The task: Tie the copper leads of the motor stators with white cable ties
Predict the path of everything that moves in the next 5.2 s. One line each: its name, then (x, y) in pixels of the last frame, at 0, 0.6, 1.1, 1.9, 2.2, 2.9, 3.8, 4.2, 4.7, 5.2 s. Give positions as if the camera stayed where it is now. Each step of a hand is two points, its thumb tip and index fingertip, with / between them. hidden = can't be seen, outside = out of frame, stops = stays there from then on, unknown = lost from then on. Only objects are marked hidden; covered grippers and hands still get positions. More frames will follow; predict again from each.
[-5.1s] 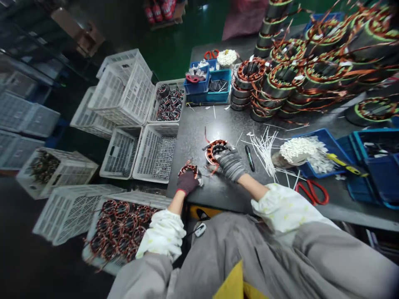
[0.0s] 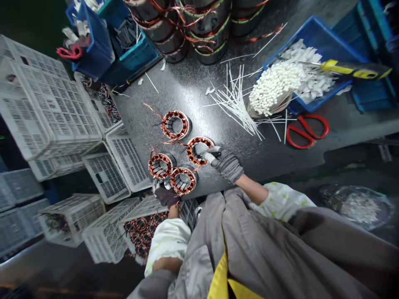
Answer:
green and black marker pen: (206, 154) (179, 130) (179, 131) (159, 169) (158, 177) (164, 172) (188, 201) (233, 142) (229, 140) (229, 140)
copper-wound motor stator: (175, 125) (175, 125) (175, 125) (175, 125) (175, 125) (175, 125) (175, 125) (175, 125) (175, 126) (155, 167)
right hand: (204, 154)/(205, 153) (177, 127)/(179, 126) (175, 129)/(177, 128) (158, 171)/(161, 168) (159, 178)/(160, 175) (162, 176)/(163, 172) (179, 193)/(189, 195) (229, 155)/(227, 146) (224, 151)/(224, 146) (185, 171)/(176, 165)

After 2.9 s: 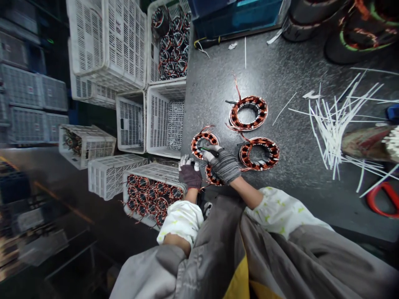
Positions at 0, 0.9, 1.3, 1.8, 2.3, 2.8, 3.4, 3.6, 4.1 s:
green and black marker pen: (207, 150) (236, 194) (310, 160) (305, 156) stops
copper-wound motor stator: (248, 114) (248, 114) (248, 114) (245, 110) (224, 142) (215, 175) (210, 179) (213, 182) (204, 158)
left hand: (195, 163)/(191, 158) (231, 200)/(231, 195) (226, 164)/(226, 154) (269, 114)/(257, 114) (195, 131)/(219, 122) (178, 171)/(205, 153) (181, 177)/(200, 161) (183, 180)/(200, 164) (192, 163)/(196, 148)
right hand: (204, 153)/(204, 149) (240, 183)/(242, 189) (298, 172)/(294, 160) (291, 164)/(290, 159) (267, 165)/(253, 153) (263, 183)/(247, 178) (227, 199)/(217, 188) (224, 196)/(218, 189) (256, 164)/(259, 147)

